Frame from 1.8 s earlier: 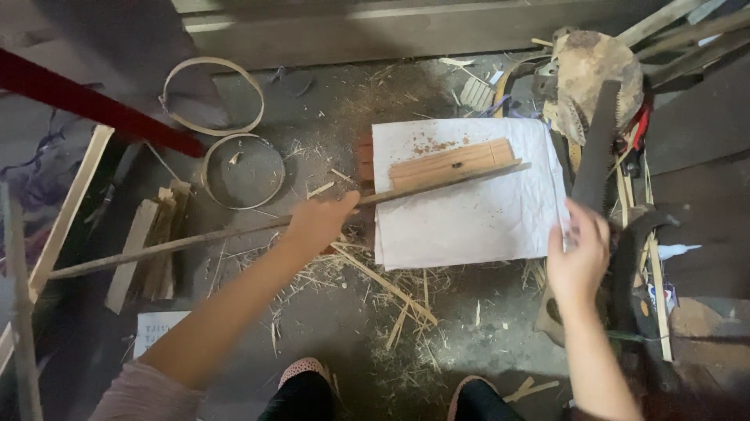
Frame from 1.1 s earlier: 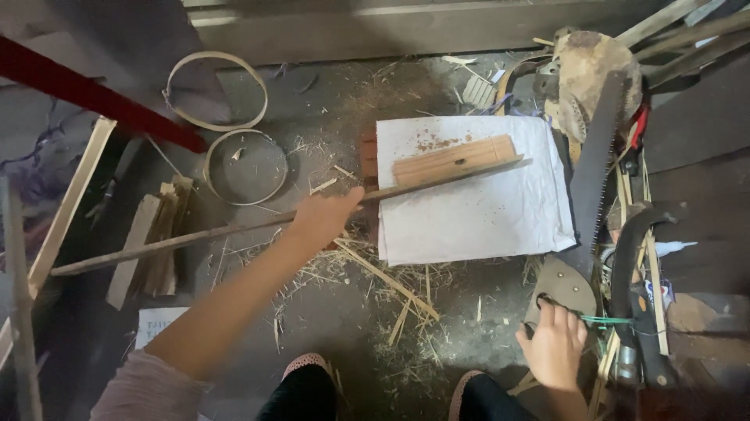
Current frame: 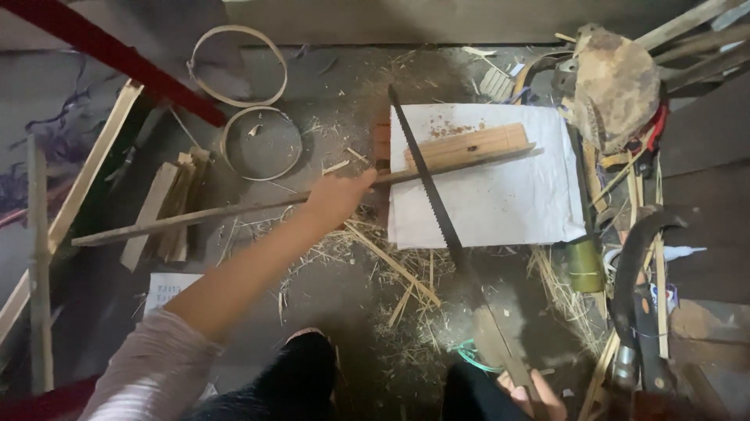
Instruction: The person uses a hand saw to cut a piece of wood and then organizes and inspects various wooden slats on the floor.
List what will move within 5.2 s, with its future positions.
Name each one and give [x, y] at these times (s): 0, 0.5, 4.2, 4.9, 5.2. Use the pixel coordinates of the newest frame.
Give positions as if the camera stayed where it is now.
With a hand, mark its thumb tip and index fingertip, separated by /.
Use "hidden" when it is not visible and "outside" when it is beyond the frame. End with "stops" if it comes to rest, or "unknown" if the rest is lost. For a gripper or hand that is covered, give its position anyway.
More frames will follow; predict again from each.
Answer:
short light wooden plank: [466, 147] [466, 147] [466, 147] [466, 147] [448, 130]
hand saw: [455, 251] [453, 257] [610, 237] [560, 187] [560, 187]
left hand: [349, 192]/[367, 179] [348, 192]/[368, 179] [355, 198]/[364, 185] [352, 190]/[345, 174] [347, 193]/[339, 178]
right hand: [521, 376]/[518, 381] [494, 373]/[508, 377] [599, 346]/[605, 350] [526, 167]/[490, 124] [486, 126]/[480, 127]

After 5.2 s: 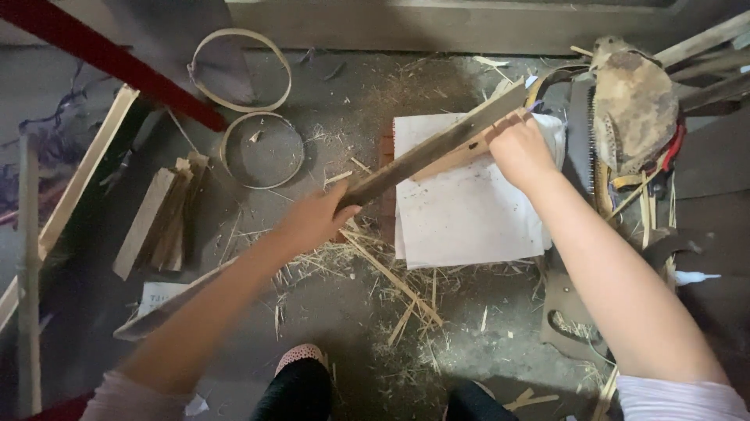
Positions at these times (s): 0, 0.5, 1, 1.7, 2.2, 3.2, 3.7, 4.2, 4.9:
long dark wooden slat: [330, 210] [322, 208] [310, 245] [316, 191] [327, 190] [337, 206] [334, 205] stops
short light wooden plank: [466, 149] [585, 130] [502, 221] [474, 199] [485, 199] [505, 206] [495, 210] [494, 211] [483, 214]
left hand: [358, 211]/[349, 194] [354, 213]/[353, 197] [376, 246]/[376, 234] [401, 208]/[391, 179] [418, 204]/[408, 190] [431, 219]/[411, 198] [416, 219]/[390, 201] [416, 219]/[389, 200] [405, 219]/[382, 203]
right hand: [503, 143]/[497, 144] [613, 164]/[639, 124] [548, 228]/[550, 198] [516, 201]/[510, 181] [538, 208]/[564, 179] [578, 210]/[594, 185] [570, 217]/[584, 193] [568, 218]/[579, 196] [556, 226]/[569, 202]

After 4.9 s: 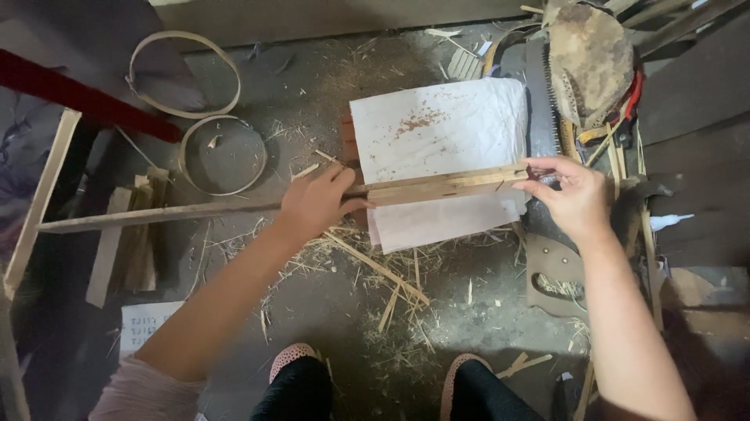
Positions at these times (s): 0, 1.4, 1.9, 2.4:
long dark wooden slat: [287, 202] [303, 226] [310, 201] [268, 210]
short light wooden plank: [445, 188] [462, 208] [522, 212] [266, 150]
left hand: [369, 205]/[344, 191] [394, 220]/[368, 211] [395, 190]/[378, 177] [318, 228]/[296, 200]
right hand: [516, 189]/[525, 163] [500, 210]/[526, 159] [570, 203]/[574, 197] [306, 140]/[314, 139]

